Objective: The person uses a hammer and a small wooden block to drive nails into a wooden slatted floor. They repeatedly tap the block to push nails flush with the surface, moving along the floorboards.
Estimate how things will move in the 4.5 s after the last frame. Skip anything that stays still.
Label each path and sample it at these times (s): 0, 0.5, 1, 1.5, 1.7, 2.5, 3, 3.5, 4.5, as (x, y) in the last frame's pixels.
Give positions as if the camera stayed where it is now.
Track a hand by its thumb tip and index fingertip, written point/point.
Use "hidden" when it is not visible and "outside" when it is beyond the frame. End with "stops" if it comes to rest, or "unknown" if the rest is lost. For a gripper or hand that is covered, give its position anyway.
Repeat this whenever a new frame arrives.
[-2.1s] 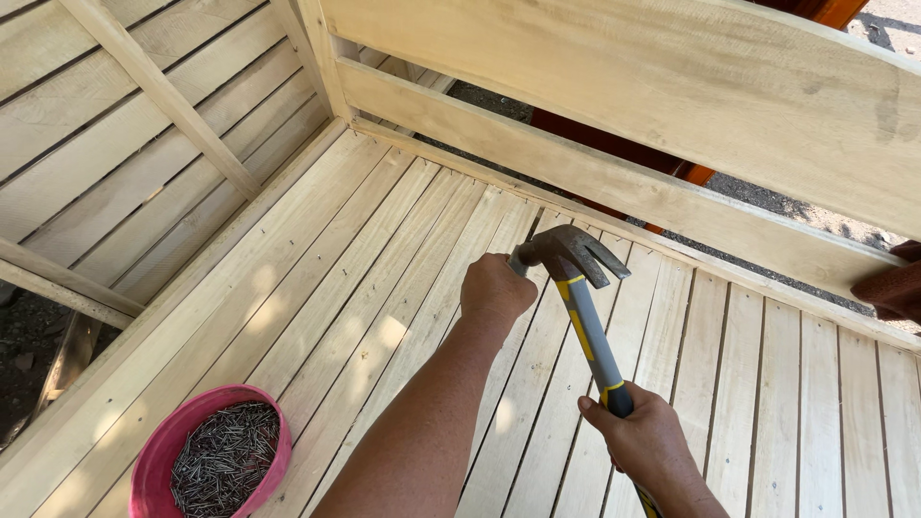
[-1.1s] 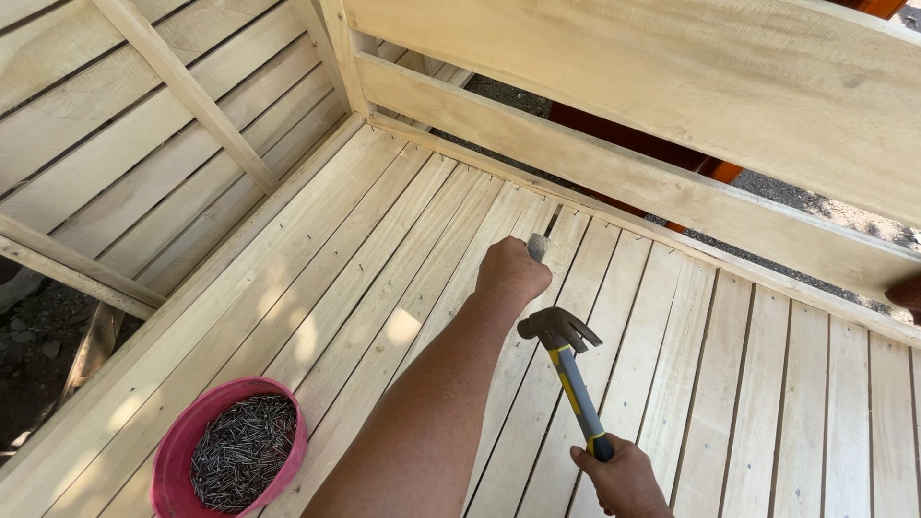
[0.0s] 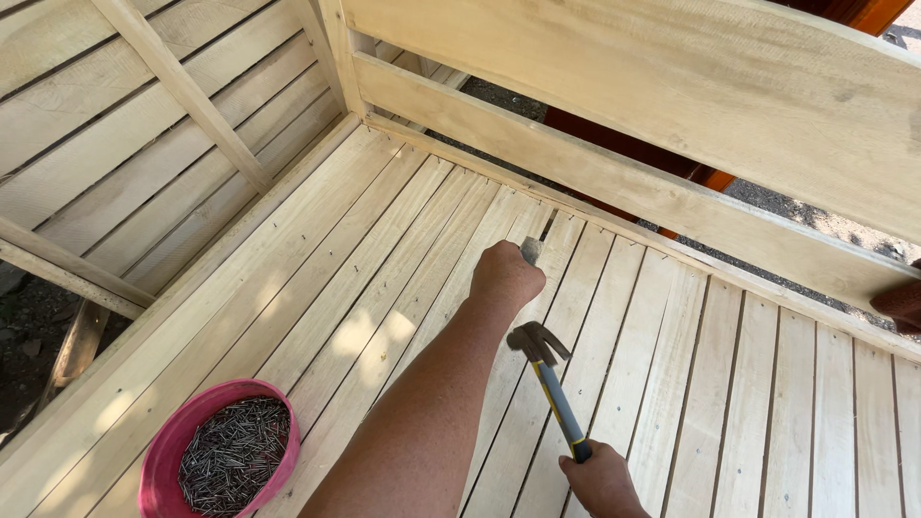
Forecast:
claw hammer with yellow and grey handle: (557, 399) (554, 396) (554, 395) (555, 397) (556, 398) (555, 374) (532, 282) (528, 284) (525, 384)
small wooden wedge block: (531, 250) (529, 250) (528, 258) (503, 210) (468, 239) (464, 248) (473, 253) (482, 251) (490, 251)
left hand: (531, 279)/(522, 274) (531, 278)/(521, 273) (528, 282)/(519, 275) (503, 234)/(497, 232) (467, 257)/(466, 253) (466, 270)/(460, 266) (476, 270)/(469, 268) (478, 282)/(473, 276) (487, 277)/(480, 268)
right hand: (560, 448)/(576, 455) (561, 458)/(579, 462) (564, 463)/(581, 460) (562, 467)/(582, 468) (560, 467)/(581, 472) (551, 439)/(569, 452) (513, 341)/(532, 353) (515, 344)/(533, 352) (534, 444)/(551, 456)

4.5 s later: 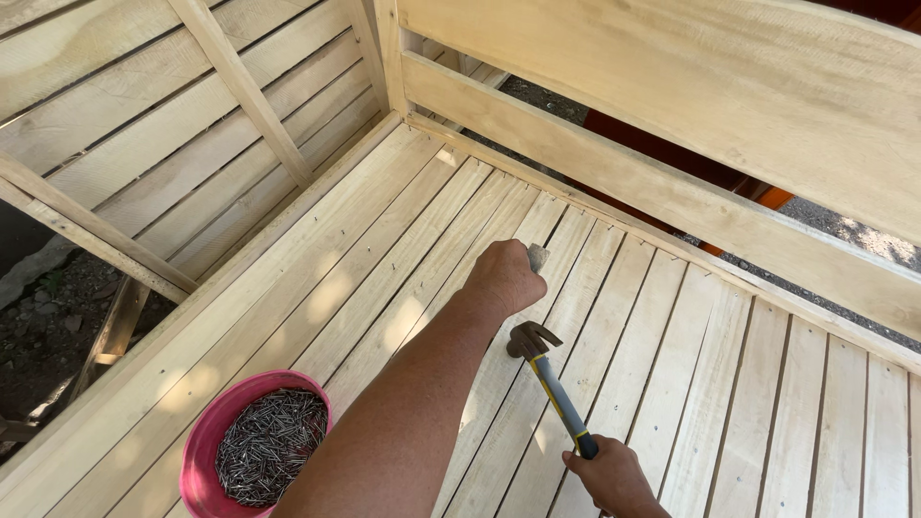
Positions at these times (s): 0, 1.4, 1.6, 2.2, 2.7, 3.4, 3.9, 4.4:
claw hammer with yellow and grey handle: (558, 394) (557, 385) (563, 393) (554, 387) (557, 391) (559, 329) (527, 262) (548, 258)
small wooden wedge block: (535, 258) (526, 243) (531, 239) (517, 252) (467, 246) (457, 243) (466, 239) (476, 239)
left hand: (531, 284)/(524, 274) (522, 266)/(511, 257) (523, 266)/(516, 260) (517, 271)/(511, 266) (462, 263)/(457, 253) (449, 248)/(437, 242) (466, 245)/(455, 237) (475, 252)/(464, 237)
right hand: (565, 456)/(582, 470) (565, 446)/(582, 454) (562, 439)/(578, 449) (564, 453)/(579, 448) (561, 458)/(580, 461) (550, 390)/(570, 407) (515, 326)/(536, 338) (530, 334)/(553, 354)

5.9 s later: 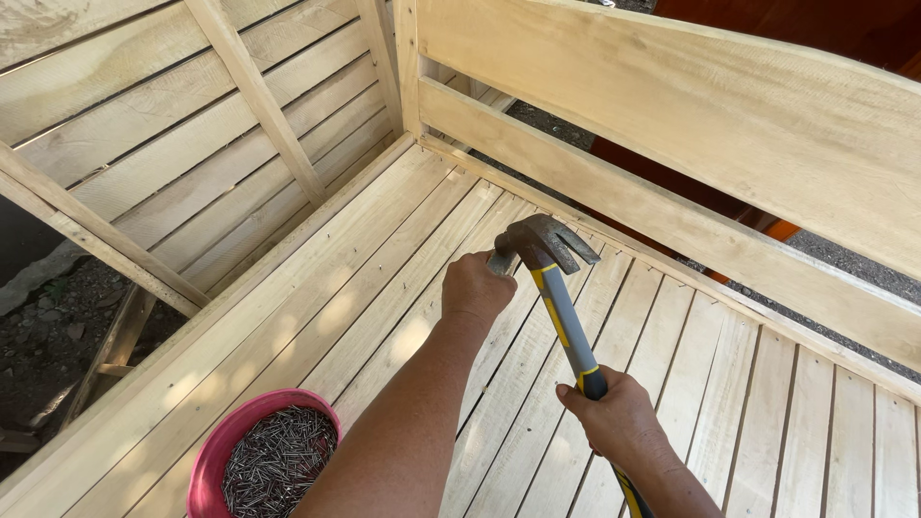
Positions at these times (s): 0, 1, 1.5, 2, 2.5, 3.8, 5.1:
claw hammer with yellow and grey handle: (567, 319) (563, 316) (564, 315) (578, 357) (545, 401) (528, 397) (533, 406)
small wooden wedge block: (501, 265) (498, 262) (491, 264) (500, 259) (509, 251) (505, 244) (471, 184)
left hand: (506, 281)/(503, 265) (504, 281)/(498, 272) (502, 283)/(493, 273) (507, 286)/(494, 263) (504, 279)/(502, 276) (503, 272)/(499, 269) (477, 194)/(460, 196)
right hand: (559, 386)/(582, 409) (562, 386)/(582, 405) (565, 389)/(586, 414) (575, 422)/(595, 449) (540, 452)/(556, 469) (531, 446)/(546, 452) (540, 469)/(555, 473)

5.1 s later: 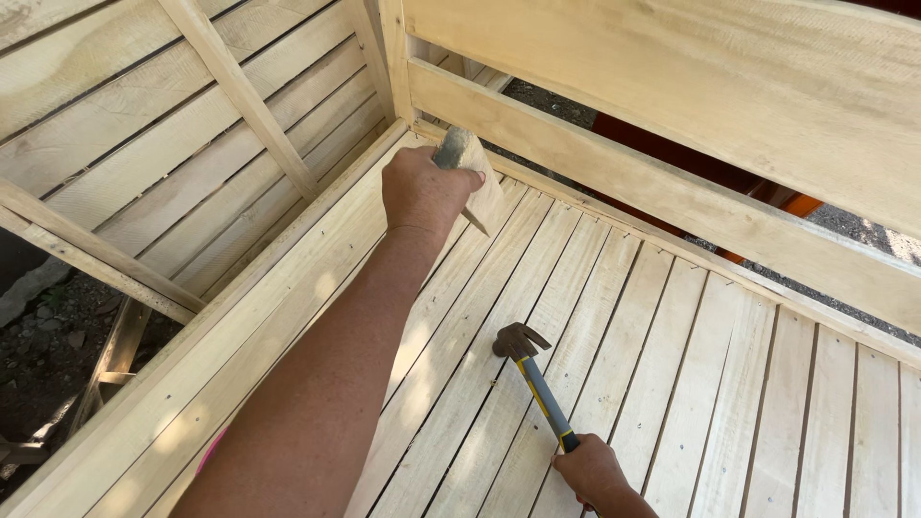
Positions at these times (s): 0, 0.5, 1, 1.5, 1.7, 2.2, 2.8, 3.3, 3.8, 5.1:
claw hammer with yellow and grey handle: (544, 397) (545, 394) (546, 393) (549, 393) (550, 394) (550, 398) (540, 333) (552, 372) (548, 337) (504, 337)
small wooden wedge block: (469, 170) (449, 247) (446, 246) (457, 235) (449, 260) (425, 248) (437, 234) (458, 212) (421, 224) (422, 220)
left hand: (477, 180)/(459, 183) (450, 261)/(435, 257) (443, 263)/(435, 262) (463, 248)/(450, 252) (449, 263)/(437, 269) (425, 259)/(413, 262) (435, 255)/(426, 251) (463, 236)/(453, 241) (423, 243)/(412, 240) (420, 241)/(414, 237)
right hand: (553, 461)/(568, 464) (551, 461)/(572, 463) (551, 462)/(574, 464) (550, 460)/(573, 464) (549, 461)/(571, 467) (543, 459)/(564, 455) (529, 388)/(546, 409) (546, 423)/(566, 440) (530, 390)/(545, 411) (503, 394)/(523, 413)

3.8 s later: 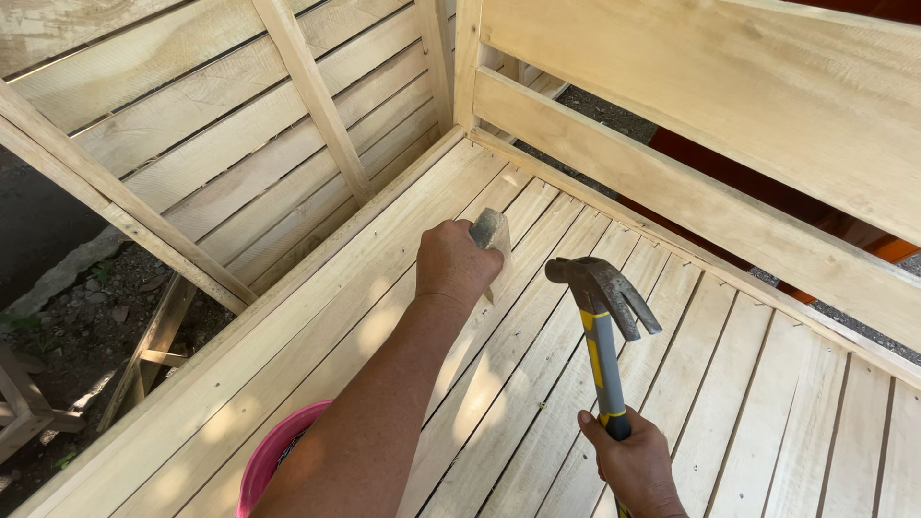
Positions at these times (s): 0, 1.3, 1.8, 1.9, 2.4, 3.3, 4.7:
claw hammer with yellow and grey handle: (603, 364) (552, 358) (554, 384) (555, 385) (552, 385) (512, 366) (528, 375)
small wooden wedge block: (491, 237) (493, 234) (458, 253) (462, 253) (488, 259) (528, 227) (363, 217)
left hand: (491, 257)/(479, 252) (490, 255)/(482, 250) (456, 259)/(446, 256) (458, 260)/(445, 258) (489, 273)/(474, 270) (513, 259)/(508, 268) (348, 206)/(337, 213)
right hand: (582, 417)/(595, 441) (549, 417)/(567, 439) (554, 447)/(574, 454) (554, 449)/(575, 456) (552, 450)/(572, 457) (511, 418)/(522, 431) (529, 428)/(542, 428)

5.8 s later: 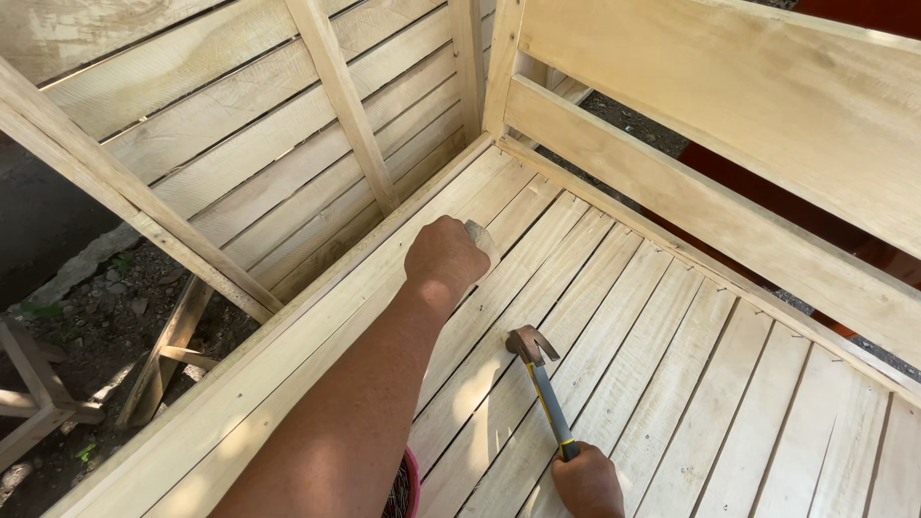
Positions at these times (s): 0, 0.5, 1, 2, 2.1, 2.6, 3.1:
claw hammer with yellow and grey handle: (551, 403) (541, 398) (530, 404) (545, 416) (548, 418) (556, 422) (560, 396)
small wooden wedge block: (482, 242) (515, 213) (528, 223) (524, 202) (515, 204) (512, 225) (513, 229)
left hand: (471, 259)/(461, 249) (517, 231)/(497, 224) (529, 229)/(508, 217) (521, 223)/(506, 211) (510, 225)/(497, 213) (502, 234)/(495, 223) (506, 246)/(498, 237)
right hand: (557, 454)/(562, 454) (540, 449)/(548, 445) (534, 456)/(540, 448) (550, 456)/(557, 449) (548, 460)/(555, 452) (562, 470)/(565, 470) (534, 437)/(550, 460)

